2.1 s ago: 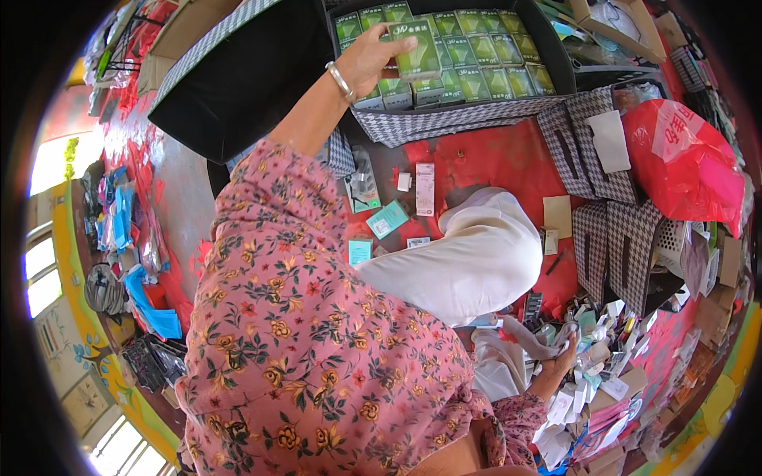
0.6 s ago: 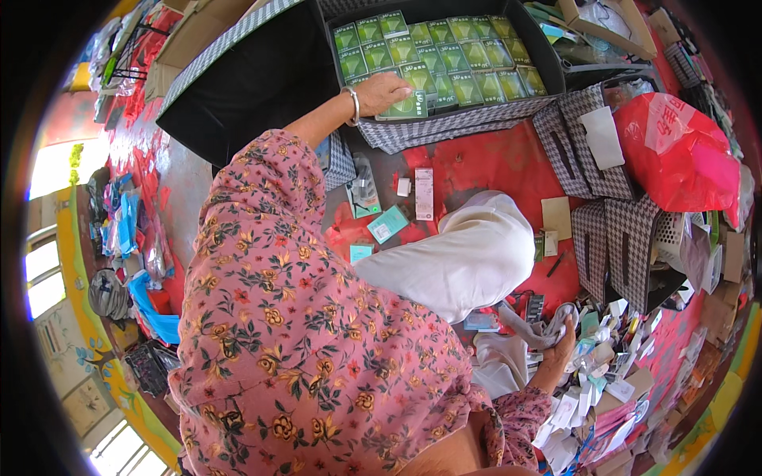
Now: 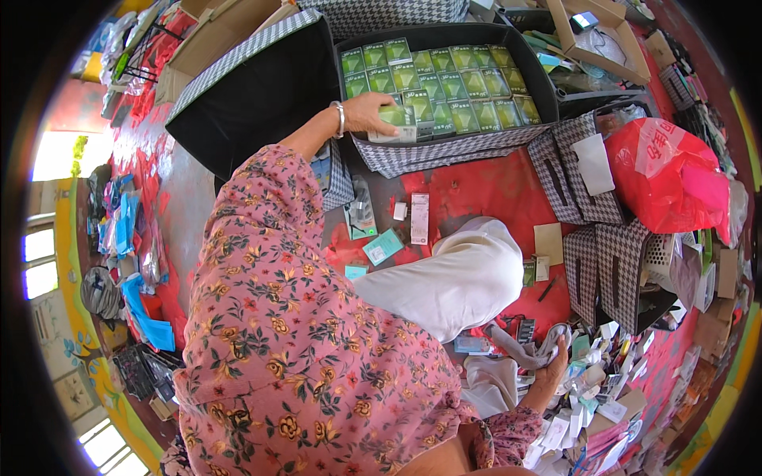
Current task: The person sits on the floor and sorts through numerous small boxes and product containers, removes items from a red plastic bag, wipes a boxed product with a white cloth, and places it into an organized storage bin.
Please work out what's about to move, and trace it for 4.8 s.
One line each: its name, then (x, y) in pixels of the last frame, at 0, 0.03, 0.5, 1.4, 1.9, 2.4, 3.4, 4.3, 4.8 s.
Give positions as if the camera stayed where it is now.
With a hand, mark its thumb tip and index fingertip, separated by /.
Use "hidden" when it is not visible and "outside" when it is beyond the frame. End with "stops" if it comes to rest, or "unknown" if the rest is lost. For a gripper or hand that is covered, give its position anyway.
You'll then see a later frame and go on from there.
green and white product box: (394, 123) (393, 120) (434, 51) (492, 100) (551, 168) stops
green and white product box: (529, 271) (529, 271) (529, 271) (529, 271) (529, 271) (529, 271) (576, 291) (581, 336) (593, 349)
white wiping cloth: (536, 351) (536, 351) (537, 347) (534, 351) (582, 369) (544, 311) (559, 312) (613, 352) (609, 388)
left hand: (395, 132)/(392, 111) (394, 128)/(389, 109) (439, 42)/(414, 28) (449, 69)/(462, 55) (622, 269)/(644, 256) (593, 303)/(604, 289) (602, 287)/(608, 264) (607, 325)/(602, 343) (578, 365)/(609, 338)
right hand: (564, 337)/(559, 332) (564, 337)/(559, 332) (564, 334)/(558, 330) (560, 345)/(558, 340) (605, 370)/(605, 365) (561, 301)/(560, 305) (566, 304)/(563, 313) (620, 357)/(618, 363) (632, 386)/(631, 383)

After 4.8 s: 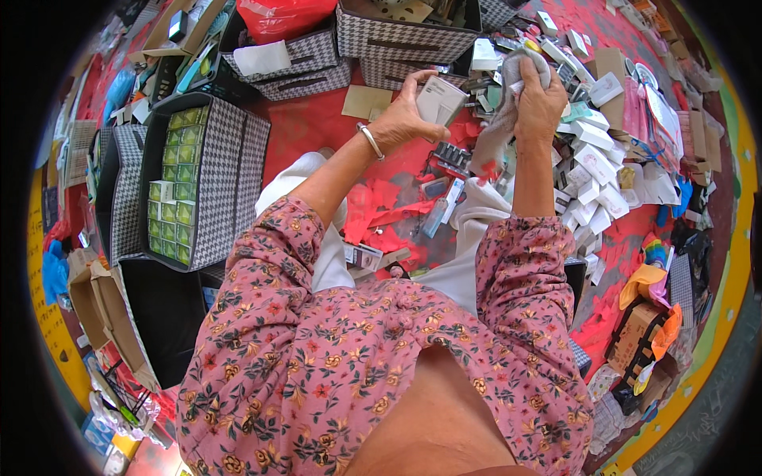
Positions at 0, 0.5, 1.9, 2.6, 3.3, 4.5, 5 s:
green and white product box: (439, 102) (441, 99) (411, 97) (428, 101) (439, 125) (426, 103) (413, 98)
white wiping cloth: (510, 93) (496, 82) (432, 78) (489, 83) (452, 76) (452, 69) (430, 108)
left hand: (445, 131)/(438, 77) (443, 132)/(430, 65) (418, 117)/(432, 82) (435, 132)/(420, 71) (435, 155)/(440, 96) (437, 135)/(427, 71) (424, 127)/(409, 78)
right hand: (520, 58)/(518, 58) (486, 65)/(492, 67) (445, 69)/(453, 71) (489, 59)/(488, 67) (450, 74)/(463, 74) (444, 75)/(457, 69) (435, 96)/(435, 93)

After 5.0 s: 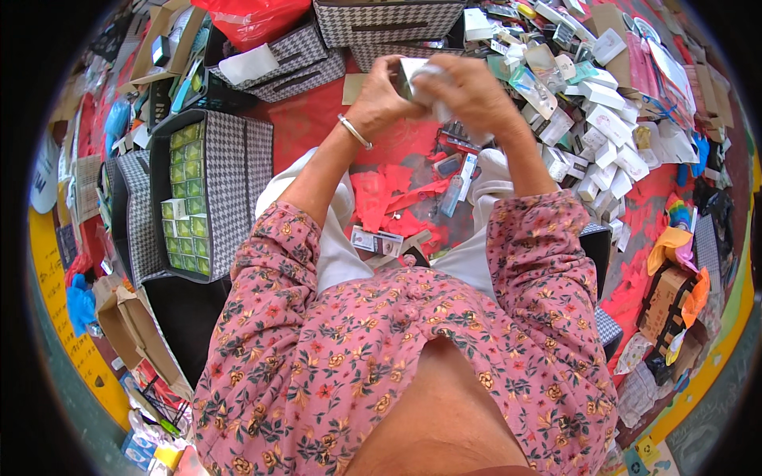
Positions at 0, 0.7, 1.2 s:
white wiping cloth: (430, 86) (433, 76) (441, 50)
left hand: (427, 106)/(404, 59) (398, 67)/(422, 69) (402, 67)/(418, 72)
right hand: (432, 73)/(432, 70) (428, 49)/(438, 55) (441, 34)/(446, 45)

